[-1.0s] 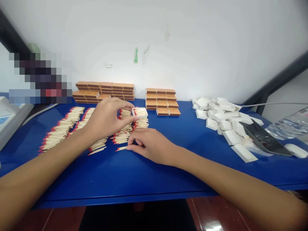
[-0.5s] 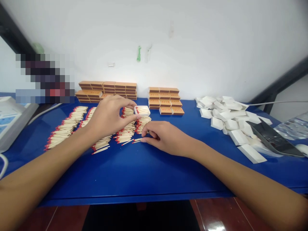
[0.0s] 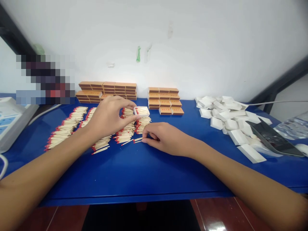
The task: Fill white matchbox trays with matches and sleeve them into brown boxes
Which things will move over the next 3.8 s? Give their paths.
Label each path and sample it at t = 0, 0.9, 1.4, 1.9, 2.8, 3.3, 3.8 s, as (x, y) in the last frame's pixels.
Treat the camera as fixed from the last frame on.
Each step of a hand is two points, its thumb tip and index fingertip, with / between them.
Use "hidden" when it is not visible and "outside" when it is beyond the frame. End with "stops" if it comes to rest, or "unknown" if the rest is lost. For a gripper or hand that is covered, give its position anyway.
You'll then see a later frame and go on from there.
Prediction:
white matchbox tray: (142, 112) (143, 113) (143, 114) (143, 114) (149, 121) (144, 115) (144, 115)
pinch of red-tipped matches: (139, 141) (141, 145) (140, 144) (140, 144) (148, 117) hidden hidden
left hand: (140, 115)/(136, 109) (141, 118)/(138, 111) (142, 119)/(138, 112) (141, 119)/(138, 112) (150, 127)/(144, 118) (143, 121)/(139, 113) (142, 121)/(139, 113)
right hand: (145, 140)/(147, 142) (144, 145)/(146, 143) (146, 141)/(148, 143) (144, 142)/(145, 143) (152, 118)/(153, 120) (144, 138)/(146, 140) (134, 143)/(134, 142)

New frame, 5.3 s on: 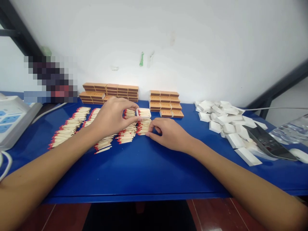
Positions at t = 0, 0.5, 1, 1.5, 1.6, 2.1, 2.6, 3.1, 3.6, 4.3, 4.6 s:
white matchbox tray: (144, 113) (144, 114) (144, 114) (145, 118) (147, 119) (147, 118) (145, 115) (144, 115) (145, 117) (148, 120) (145, 116)
pinch of red-tipped matches: hidden (145, 138) (144, 137) (149, 123) (150, 119) hidden hidden hidden hidden hidden hidden
pinch of red-tipped matches: hidden hidden hidden hidden hidden hidden (144, 136) (147, 138) (147, 138) (149, 118) hidden
left hand: (143, 118)/(139, 112) (143, 118)/(138, 112) (142, 120)/(139, 112) (145, 125)/(141, 115) (147, 126)/(142, 117) (147, 125)/(143, 115) (143, 119)/(140, 113) (143, 120)/(139, 114) (144, 121)/(140, 114) (149, 126)/(144, 118) (144, 122)/(140, 114)
right hand: (148, 134)/(153, 135) (149, 137)/(151, 136) (149, 136)/(152, 138) (153, 122)/(156, 124) (154, 120)/(157, 123) (153, 120)/(155, 123) (150, 135)/(151, 136) (154, 139)/(156, 141) (153, 136)/(155, 139) (155, 120)/(156, 122) (150, 134)/(149, 135)

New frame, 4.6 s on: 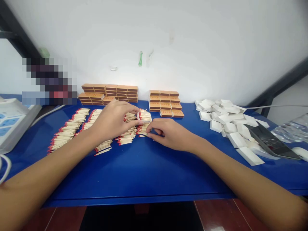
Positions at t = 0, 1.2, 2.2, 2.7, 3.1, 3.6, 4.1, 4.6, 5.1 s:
white matchbox tray: (145, 117) (144, 116) (144, 118) (149, 124) (151, 125) (151, 124) (153, 126) (145, 116) (145, 116)
left hand: (144, 122)/(140, 115) (144, 122)/(139, 113) (143, 124)/(140, 115) (150, 131)/(145, 123) (151, 129)/(146, 124) (151, 129)/(146, 122) (151, 131)/(148, 123) (144, 119)/(140, 112) (143, 119)/(140, 112)
right hand: (150, 134)/(149, 136) (150, 126)/(151, 128) (152, 128)/(155, 131) (155, 122)/(157, 124) (154, 122)/(153, 125) (153, 122)/(158, 123) (152, 120)/(159, 121) (149, 131)/(154, 132) (150, 135)/(151, 137)

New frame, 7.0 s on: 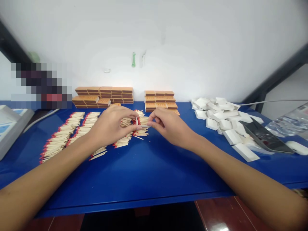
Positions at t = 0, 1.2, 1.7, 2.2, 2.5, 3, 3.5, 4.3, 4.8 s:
white matchbox tray: (143, 121) (141, 114) (142, 116) (140, 119) (145, 123) (140, 116) (140, 117) (144, 121) (138, 115)
pinch of red-tipped matches: (138, 137) (137, 139) (141, 137) (142, 127) (144, 123) hidden hidden hidden hidden
left hand: (143, 128)/(139, 118) (139, 119)/(135, 114) (140, 120)/(136, 115) (140, 124)/(136, 117) (145, 129)/(141, 122) (140, 121)/(136, 114) (139, 121)/(134, 114) (144, 126)/(139, 119) (139, 119)/(134, 114)
right hand: (149, 122)/(151, 124) (144, 139)/(147, 141) (147, 136)/(148, 139) (147, 128)/(150, 130) (149, 124)/(151, 126) (148, 126)/(151, 128) (149, 133)/(145, 132) (150, 120)/(150, 122) (148, 129)/(150, 131)

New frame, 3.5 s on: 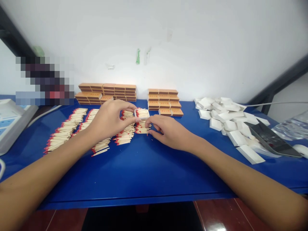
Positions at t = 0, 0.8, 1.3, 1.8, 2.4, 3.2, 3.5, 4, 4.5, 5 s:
white matchbox tray: (142, 114) (146, 119) (141, 112) (142, 112) (142, 114) (142, 115) (144, 118) (146, 119) (142, 115) (142, 115)
pinch of red-tipped matches: hidden hidden hidden hidden (143, 137) (142, 139) (147, 122) (147, 118) hidden hidden
left hand: (142, 118)/(137, 112) (147, 123)/(142, 117) (142, 117)/(137, 111) (141, 116)/(137, 111) (142, 117)/(136, 111) (139, 118)/(136, 112) (143, 123)/(139, 115) (147, 124)/(142, 116) (141, 118)/(136, 113) (141, 119)/(137, 113)
right hand: (151, 131)/(147, 130) (153, 118)/(152, 120) (151, 127)/(152, 129) (150, 133)/(151, 136) (152, 131)/(151, 133) (148, 136)/(151, 139) (151, 122)/(154, 124) (153, 120)/(155, 122) (150, 133)/(151, 134) (150, 132)/(151, 133)

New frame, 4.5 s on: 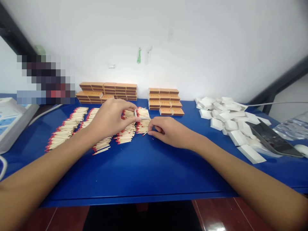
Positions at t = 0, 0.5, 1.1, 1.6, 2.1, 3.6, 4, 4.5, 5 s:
white matchbox tray: (143, 114) (143, 114) (149, 120) (149, 122) (151, 121) (139, 107) (112, 88) (110, 90) (111, 91)
left hand: (142, 118)/(137, 112) (142, 118)/(138, 112) (147, 127)/(144, 118) (148, 126)/(146, 118) (149, 125)/(145, 118) (139, 113)/(134, 107) (112, 92)/(109, 89) stops
right hand: (151, 132)/(151, 134) (151, 131)/(151, 133) (155, 116)/(156, 119) (153, 118)/(152, 121) (151, 121)/(153, 116) (153, 113)/(154, 110) (130, 103)/(128, 102) (129, 103)/(128, 103) (121, 109)/(119, 102)

